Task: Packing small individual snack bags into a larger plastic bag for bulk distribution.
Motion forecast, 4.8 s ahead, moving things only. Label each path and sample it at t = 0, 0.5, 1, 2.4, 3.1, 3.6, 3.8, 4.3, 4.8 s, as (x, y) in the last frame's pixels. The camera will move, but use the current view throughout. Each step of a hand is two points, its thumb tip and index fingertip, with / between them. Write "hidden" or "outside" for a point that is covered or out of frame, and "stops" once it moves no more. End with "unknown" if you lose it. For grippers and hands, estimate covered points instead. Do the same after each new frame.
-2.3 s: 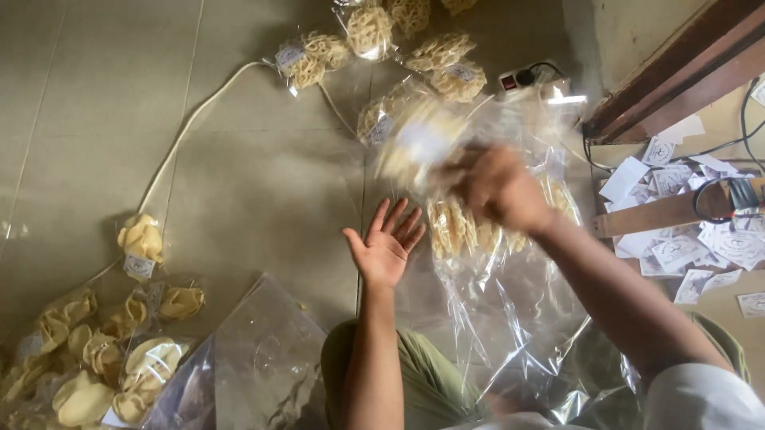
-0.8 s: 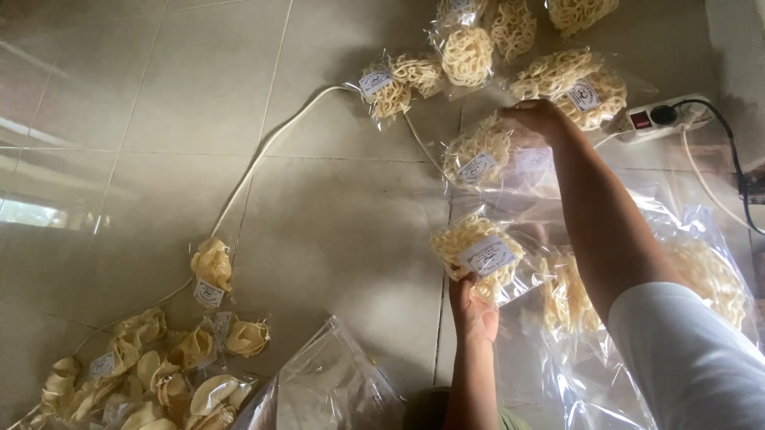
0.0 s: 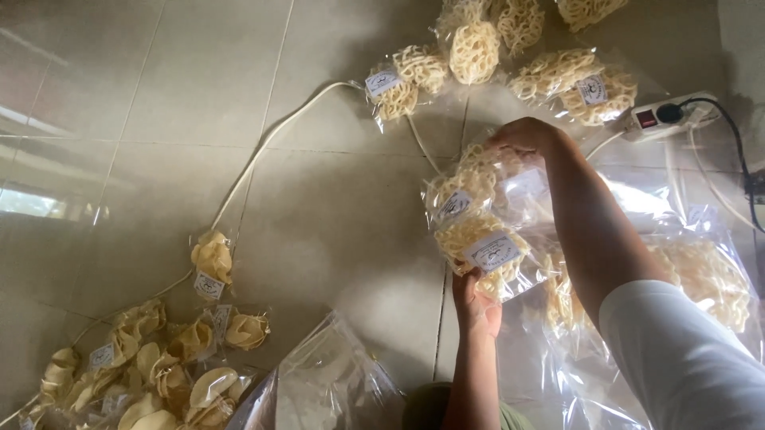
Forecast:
small bag of lattice crackers: (484, 251) (490, 249) (491, 288) outside (653, 402) outside outside hidden hidden
bunch of small lattice cracker bags: (466, 189) (467, 145) (596, 206) outside outside outside outside outside outside
left hand: (477, 263)/(466, 248) (482, 266)/(477, 256) (490, 320)/(485, 287) outside/(582, 334) (659, 419)/(640, 363) (596, 399)/(658, 380) (612, 410)/(641, 380) outside/(667, 369) outside/(729, 358)
right hand: (490, 141)/(502, 148) (490, 120)/(497, 110) (694, 155)/(710, 172) outside outside outside outside/(748, 392) outside outside

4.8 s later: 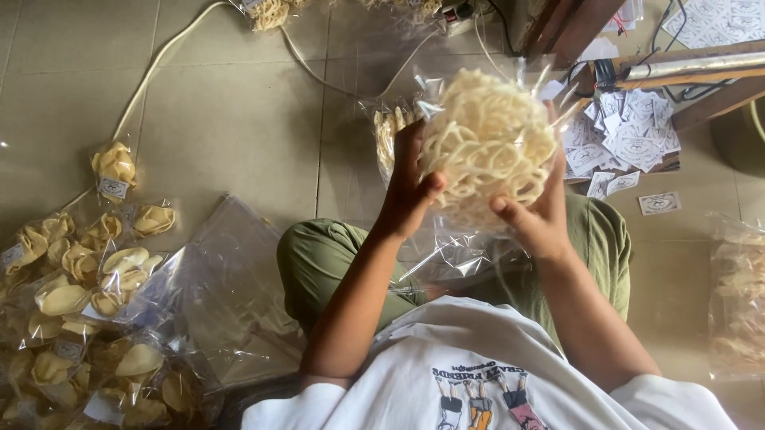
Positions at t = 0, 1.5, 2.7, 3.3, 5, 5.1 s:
large clear plastic bag: (400, 149) (400, 149) (448, 150) (443, 144) stops
bunch of small lattice cracker bags: (488, 146) (496, 191) (481, 252) (472, 195) (491, 161) (491, 162)
left hand: (449, 179)/(434, 110) (487, 268)/(457, 153) (406, 231)/(436, 205) (419, 243)/(449, 215) (424, 199)/(398, 194) (431, 200)/(407, 193)
right hand: (477, 198)/(544, 113) (504, 235)/(504, 215) (497, 269)/(491, 243) (441, 209)/(476, 194) (459, 202)/(453, 185) (458, 206)/(449, 190)

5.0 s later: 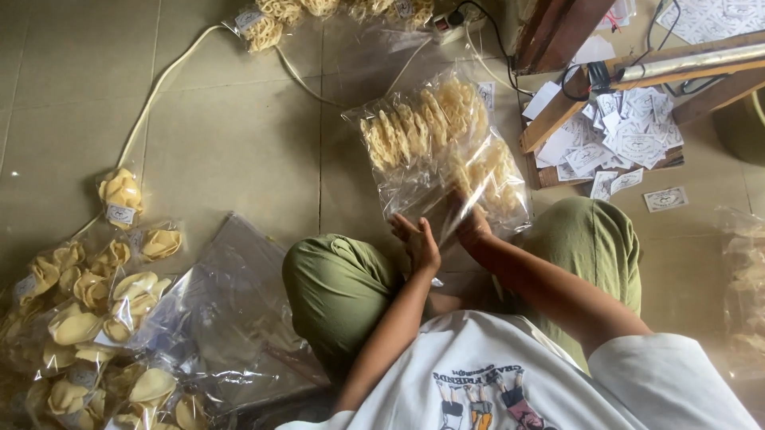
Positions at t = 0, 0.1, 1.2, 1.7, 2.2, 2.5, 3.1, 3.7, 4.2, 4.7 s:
large clear plastic bag: (436, 161) (436, 163) (432, 159) (436, 160) (426, 159) (430, 159) (421, 157) (429, 148) stops
bunch of small lattice cracker bags: (488, 177) (487, 177) (475, 174) (475, 175) (472, 175) (475, 171) (461, 168) stops
left hand: (422, 216)/(397, 212) (429, 217)/(406, 211) (476, 202)/(450, 201) (451, 206)/(449, 205) (431, 216)/(404, 201) (426, 219)/(395, 211) (373, 192)/(369, 183) (376, 116)/(365, 123) (446, 214)/(414, 189) (450, 203)/(447, 174)
right hand: (458, 218)/(451, 202) (457, 222)/(447, 206) (481, 234)/(494, 234) (443, 251)/(449, 245) (437, 236)/(434, 230) (433, 210)/(429, 181) (488, 198)/(472, 199) (484, 174)/(498, 153) (485, 175)/(504, 155) (483, 172)/(494, 156)

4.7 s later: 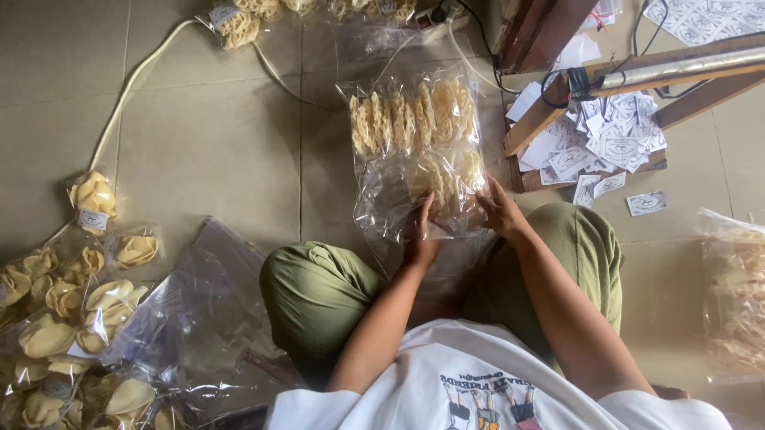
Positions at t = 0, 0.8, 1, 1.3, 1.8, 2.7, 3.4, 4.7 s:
small bag of lattice crackers: hidden hidden hidden hidden outside (310, 143) (314, 144) (350, 158)
small bag of lattice crackers: (392, 8) (392, 8) (392, 8) (392, 8) (392, 8) (386, 4) (333, 19) (320, 137)
small bag of lattice crackers: hidden hidden hidden hidden outside outside outside (353, 28)
left hand: (438, 217)/(435, 190) (396, 255)/(419, 240) (313, 174)/(325, 167) (312, 169)/(314, 163) (319, 157)/(325, 152) (295, 159)/(278, 136) (293, 157)/(268, 148) (314, 159)/(286, 133)
right hand: (472, 187)/(482, 167) (471, 173)/(473, 154) (458, 136)/(458, 122) (431, 48)/(427, 47) (364, 41)/(376, 20) (374, 37)/(371, 25) (346, 6)/outside (367, 52)/(380, 11)

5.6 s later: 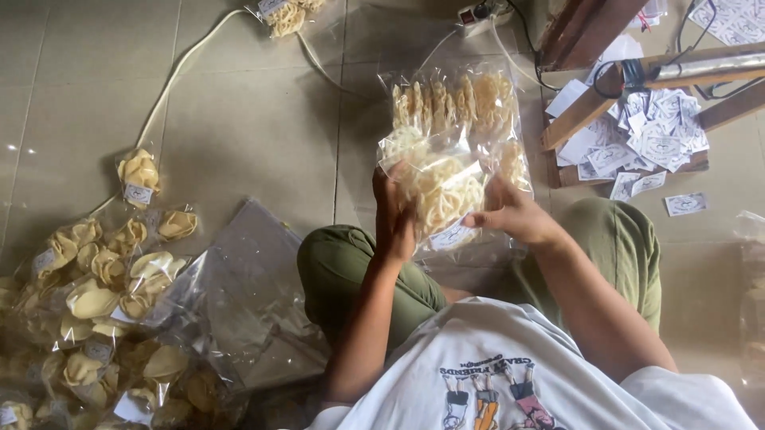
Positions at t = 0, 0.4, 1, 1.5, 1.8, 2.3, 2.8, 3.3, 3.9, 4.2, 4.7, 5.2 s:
large clear plastic bag: (457, 137) (457, 137) (457, 137) (463, 152) (468, 145) (468, 136) (477, 137) (475, 144) stops
small bag of lattice crackers: (409, 167) (422, 173) (480, 209) hidden hidden hidden hidden hidden hidden hidden hidden hidden
small bag of lattice crackers: (428, 182) (455, 179) (517, 215) hidden hidden hidden hidden hidden hidden hidden hidden hidden
small bag of lattice crackers: (451, 201) (492, 187) (561, 221) (479, 266) (471, 247) (484, 201) (500, 194) (479, 213) (475, 211) (482, 210) stops
left hand: (417, 192)/(405, 161) (434, 196)/(410, 165) (419, 227)/(412, 225) (423, 233)/(444, 201) (415, 240)/(448, 200) (439, 237)/(468, 202) (457, 247)/(434, 206) (458, 246)/(428, 218) (463, 247)/(436, 218) (463, 243)/(438, 217) (461, 244)/(436, 215) (456, 247)/(439, 226)
right hand: (466, 218)/(470, 176) (496, 210)/(494, 171) (595, 247)/(539, 205) (507, 290)/(482, 240) (484, 280)/(475, 221) (464, 232)/(480, 181) (456, 224)/(465, 185) (489, 209)/(492, 185) (509, 174)/(514, 163) (512, 181)/(509, 171) (504, 198)/(499, 173) (494, 256)/(520, 240)

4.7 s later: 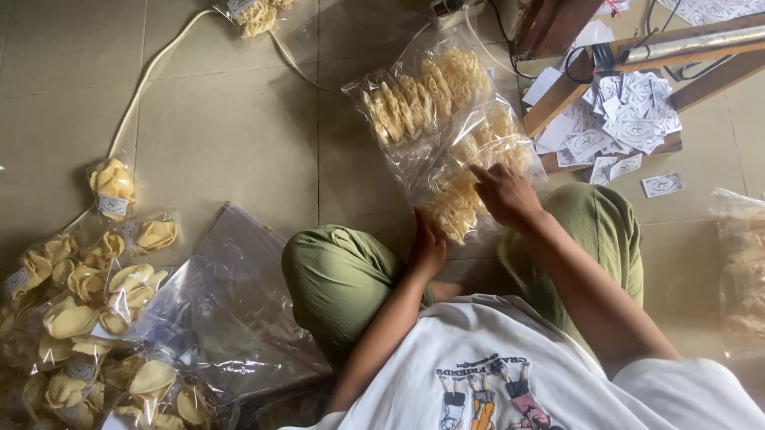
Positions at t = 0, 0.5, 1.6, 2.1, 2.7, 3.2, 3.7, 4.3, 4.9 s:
small bag of lattice crackers: (454, 203) (458, 201) (422, 161) (422, 161) (422, 161) (425, 159) (415, 154) stops
left hand: (440, 237)/(415, 209) (437, 241)/(420, 220) (418, 254)/(408, 222) (490, 242)/(488, 221) (473, 228)/(474, 202) (466, 286)/(455, 253) (399, 217)/(396, 218) (406, 226)/(415, 232) (404, 228)/(416, 235)
right hand: (478, 188)/(472, 165) (471, 247)/(498, 230) (474, 225)/(464, 227) (486, 249)/(488, 234) (500, 238)/(495, 234) (434, 208)/(423, 204) (424, 254)/(423, 245) (438, 236)/(434, 234) (433, 247)/(430, 242)

